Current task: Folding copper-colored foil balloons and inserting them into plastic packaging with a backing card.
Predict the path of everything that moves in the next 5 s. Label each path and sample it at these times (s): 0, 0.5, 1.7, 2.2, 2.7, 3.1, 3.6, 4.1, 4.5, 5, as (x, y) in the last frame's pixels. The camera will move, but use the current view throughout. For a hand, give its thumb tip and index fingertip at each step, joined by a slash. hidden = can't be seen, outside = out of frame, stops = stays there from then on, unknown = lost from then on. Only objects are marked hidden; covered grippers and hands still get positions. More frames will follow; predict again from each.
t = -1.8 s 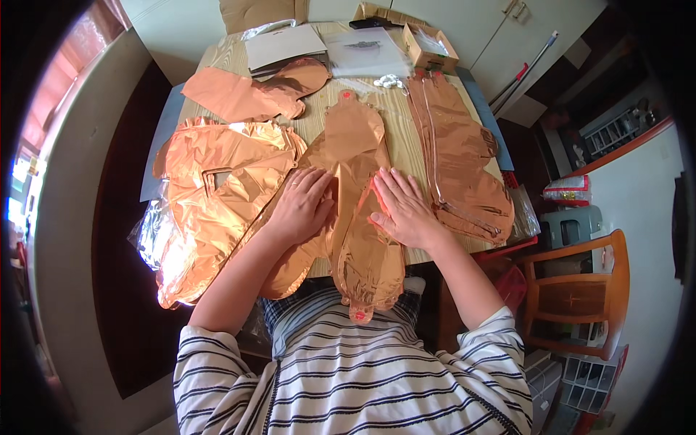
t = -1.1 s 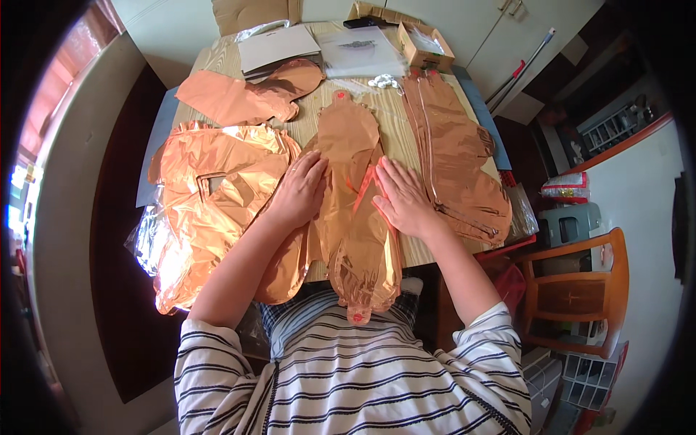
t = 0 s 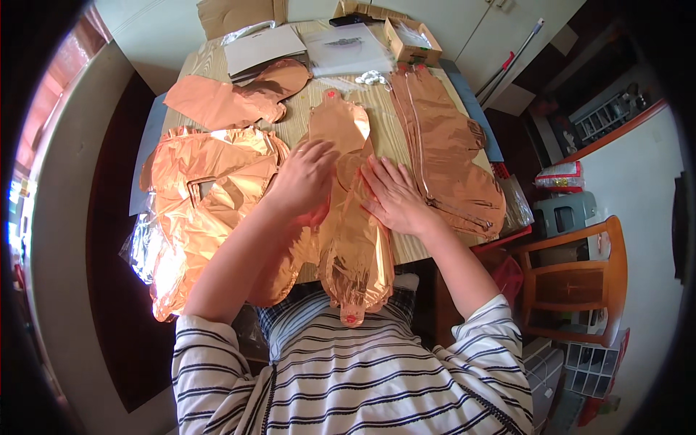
left hand: (329, 171)/(338, 151) (363, 155)/(372, 140) (372, 148)/(371, 130) (373, 155)/(372, 142) (364, 146)/(362, 134) (263, 303)/(268, 308) (341, 291)/(341, 284) (321, 235)/(319, 199) (327, 244)/(329, 202) (325, 246)/(331, 204)
right hand: (363, 202)/(367, 165) (364, 221)/(369, 179) (367, 251)/(372, 206) (366, 253)/(371, 206) (371, 269)/(371, 221) (373, 254)/(370, 220) (374, 235)/(368, 216) (381, 217)/(372, 205) (380, 222)/(372, 200) (375, 226)/(369, 209)

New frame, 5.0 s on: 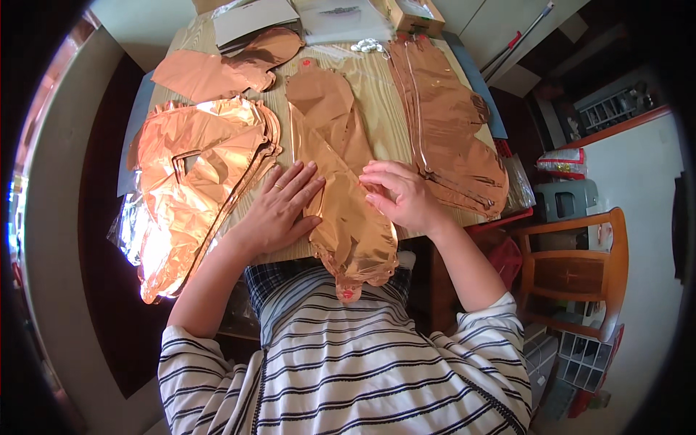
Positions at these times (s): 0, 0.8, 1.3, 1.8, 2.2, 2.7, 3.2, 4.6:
copper foil balloon bundle: (338, 174) (329, 176) (321, 174) (333, 174) (331, 175) (333, 173) (333, 174) (336, 177)
left hand: (315, 220)/(322, 176) (296, 201)/(304, 171) (298, 201)/(306, 172) (313, 199)/(315, 166) (313, 201)/(312, 170) (311, 197)/(310, 168) (293, 133)/(289, 115) (330, 179)/(305, 135)
right hand: (369, 200)/(363, 181) (299, 260)/(296, 226) (339, 208)/(339, 184) (366, 182)/(364, 162) (358, 182)/(354, 158) (319, 246)/(313, 224) (319, 262)/(309, 229) (352, 192)/(355, 147)

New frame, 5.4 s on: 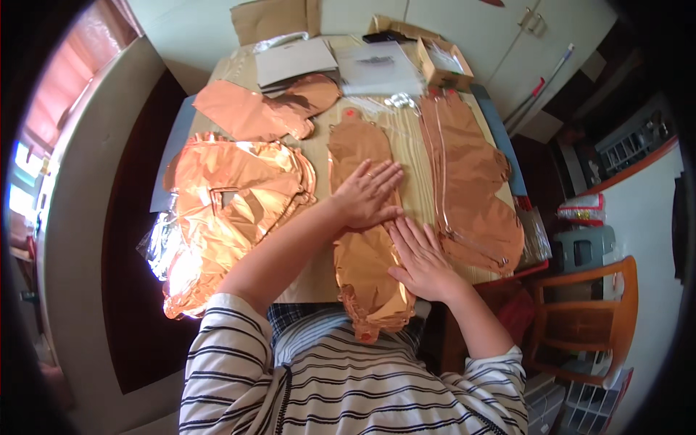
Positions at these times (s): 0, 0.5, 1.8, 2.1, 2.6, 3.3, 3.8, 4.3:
copper foil balloon bundle: (365, 231) (363, 199) (372, 249) (370, 228) (376, 287) (380, 308) (382, 256) (417, 231)
FALL printed backing card: (295, 61) (295, 61) (411, 150) (384, 152) (368, 218) (377, 238) (374, 245) (453, 209)
left hand: (398, 209)/(397, 168) (289, 89)/(282, 72) (373, 215)/(382, 194) (360, 293)/(355, 258) (333, 305)/(340, 275) (337, 300)/(345, 283) (343, 296)/(338, 296) (352, 320)/(349, 302)
right hand: (390, 270)/(394, 226) (393, 255)/(396, 213) (399, 164)/(392, 158) (424, 202)/(425, 194) (440, 284)/(415, 256) (408, 308)/(406, 301) (386, 305)/(397, 289) (425, 282)/(426, 281)

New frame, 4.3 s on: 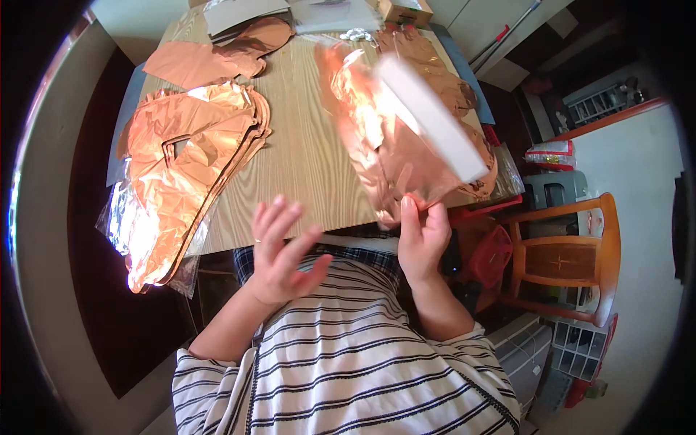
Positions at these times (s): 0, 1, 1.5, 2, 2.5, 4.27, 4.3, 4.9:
copper foil balloon bundle: (383, 147) (329, 177) (326, 175) (335, 171) stops
FALL printed backing card: (419, 136) (336, 191) (336, 191) (340, 191) (343, 190) stops
left hand: (324, 253)/(317, 228) (313, 257)/(323, 242) (321, 264)/(336, 249) (315, 257)/(326, 242) (307, 253)/(314, 242) (286, 194)/(281, 164) (289, 187)/(280, 153) (301, 190)/(281, 142)
right hand: (398, 202)/(400, 202) (392, 224)/(395, 228) (383, 219)/(379, 229) (381, 225)/(369, 235) (375, 221)/(361, 232) (365, 231)/(353, 238) (365, 231)/(353, 238) (369, 227)/(355, 233)

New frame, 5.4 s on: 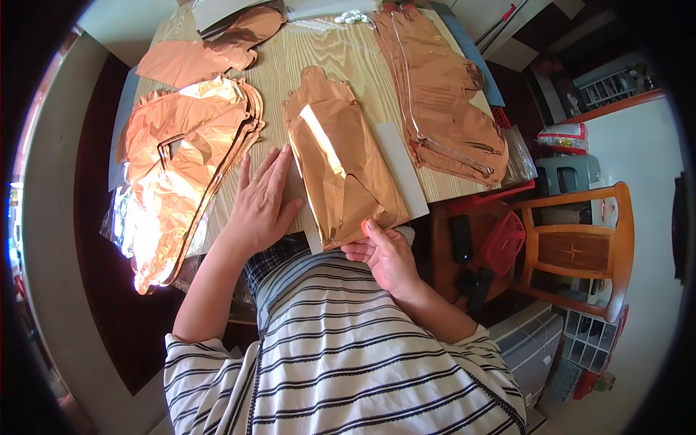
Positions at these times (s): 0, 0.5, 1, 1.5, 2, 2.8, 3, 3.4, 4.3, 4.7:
copper foil balloon bundle: (340, 161) (331, 149) (351, 149) (338, 136) (331, 137) (324, 138) (324, 140) (320, 147) (316, 137) (317, 148)
FALL printed backing card: (351, 183) (347, 182) (359, 171) (350, 158) (342, 161) (337, 160) (337, 162) (335, 174) (339, 178) (317, 189)
left hand: (295, 200)/(285, 147) (375, 241)/(398, 196) (318, 125)/(325, 81) (338, 228)/(347, 172) (323, 214)/(335, 182) (313, 238)/(319, 196) (344, 235)/(345, 184) (328, 224)/(335, 193) (314, 206)/(318, 175) (325, 221)/(332, 195)
right hand: (372, 220)/(357, 229) (366, 222)/(349, 223) (366, 208)/(349, 216) (363, 184)/(341, 196) (366, 185)/(344, 195) (377, 187)/(362, 196) (378, 188)/(355, 195) (376, 204)/(359, 212) (399, 184)/(392, 188) (383, 198)/(375, 204)

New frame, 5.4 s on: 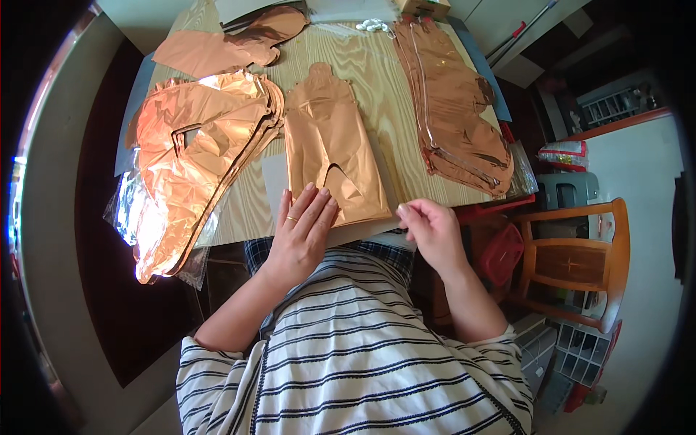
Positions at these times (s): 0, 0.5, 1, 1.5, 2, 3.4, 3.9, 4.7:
left hand: (326, 224)/(332, 200) (328, 233)/(337, 203) (328, 227)/(338, 204) (289, 213)/(279, 183) (309, 203)/(291, 173) (306, 212)/(314, 191) (305, 195)/(314, 170) (343, 160)/(351, 124)
right hand: (401, 205)/(401, 210) (386, 192)/(381, 200) (379, 196)/(372, 196) (388, 196)/(379, 196) (387, 200)/(381, 197) (325, 249)/(316, 207) (324, 260)/(310, 217) (324, 258)/(304, 220)

